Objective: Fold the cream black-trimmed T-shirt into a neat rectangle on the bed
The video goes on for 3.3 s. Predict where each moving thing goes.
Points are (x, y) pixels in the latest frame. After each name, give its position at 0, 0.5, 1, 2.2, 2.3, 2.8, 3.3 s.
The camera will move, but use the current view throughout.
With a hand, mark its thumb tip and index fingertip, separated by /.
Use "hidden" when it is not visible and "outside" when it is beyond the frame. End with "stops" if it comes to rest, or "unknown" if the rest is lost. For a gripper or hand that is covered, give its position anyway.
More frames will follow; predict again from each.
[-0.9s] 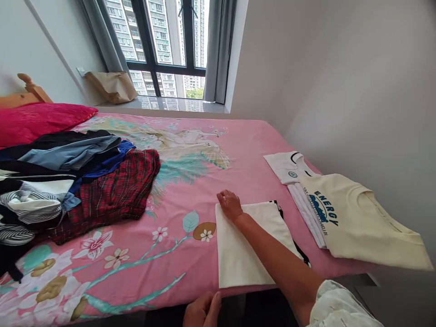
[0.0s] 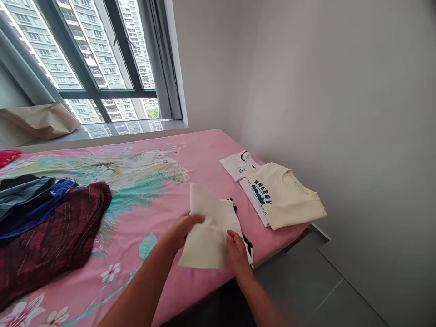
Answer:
cream black-trimmed T-shirt: (213, 231) (203, 254) (202, 267) stops
left hand: (206, 221)/(207, 216) (198, 313)/(213, 289) (168, 251)/(169, 258) (165, 254)/(167, 256) (165, 253)/(167, 259) (167, 263)/(163, 273) (169, 301)/(159, 313)
right hand: (227, 233)/(223, 230) (214, 213)/(209, 210) (219, 224)/(218, 220) (226, 245)/(232, 251) (227, 244)/(232, 252) (228, 245)/(232, 254) (230, 259)/(236, 259)

